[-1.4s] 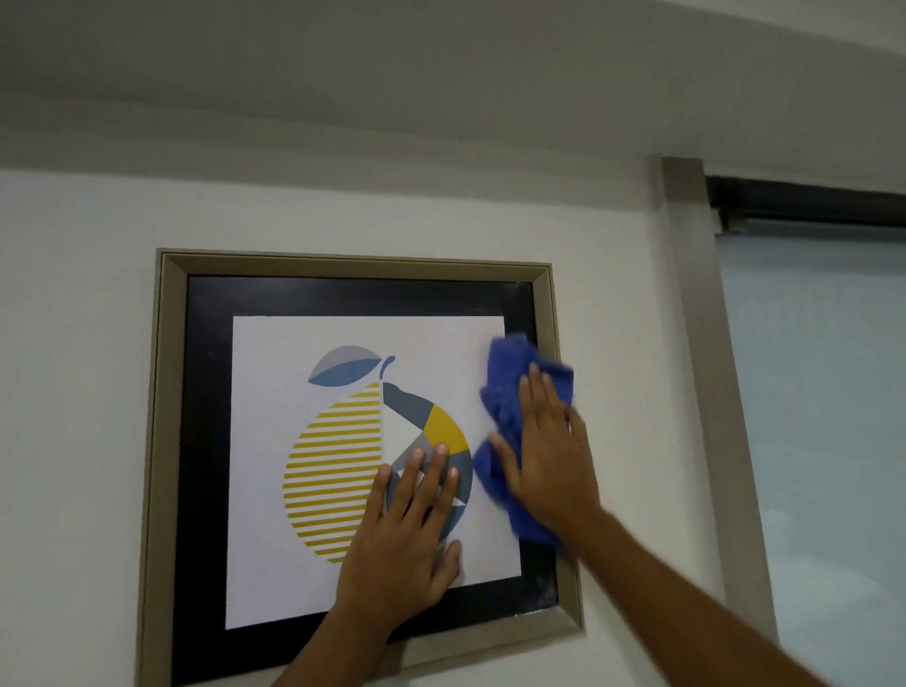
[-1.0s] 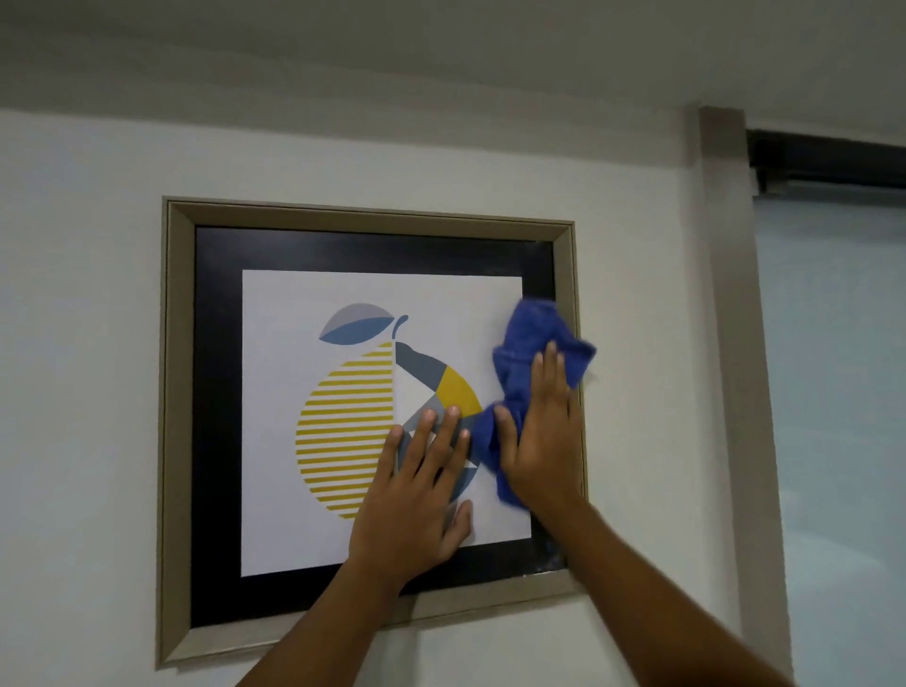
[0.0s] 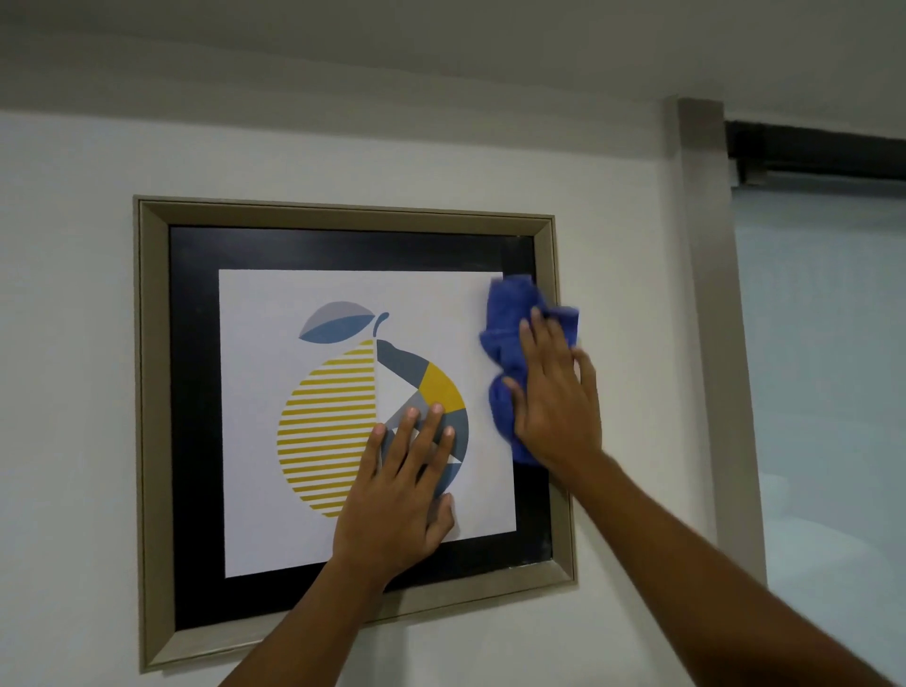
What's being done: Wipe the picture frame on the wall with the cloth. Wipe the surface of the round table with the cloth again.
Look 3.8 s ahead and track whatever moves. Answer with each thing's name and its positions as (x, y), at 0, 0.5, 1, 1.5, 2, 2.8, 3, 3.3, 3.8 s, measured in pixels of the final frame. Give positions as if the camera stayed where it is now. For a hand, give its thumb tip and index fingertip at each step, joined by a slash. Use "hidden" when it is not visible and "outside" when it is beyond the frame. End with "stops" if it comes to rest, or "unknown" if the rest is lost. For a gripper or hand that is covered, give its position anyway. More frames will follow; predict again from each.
blue cloth: (524, 363) (528, 466) (517, 283) (528, 521) (518, 305) outside outside outside outside
left hand: (447, 491)/(445, 426) (446, 496)/(445, 427) (445, 492)/(439, 435) (446, 498)/(444, 428) (447, 492)/(445, 426) outside/(630, 649) outside outside outside
right hand: (508, 374)/(530, 325) (510, 484)/(532, 444) (500, 285)/(526, 240) (508, 532)/(531, 484) (503, 310)/(530, 270) outside outside outside outside

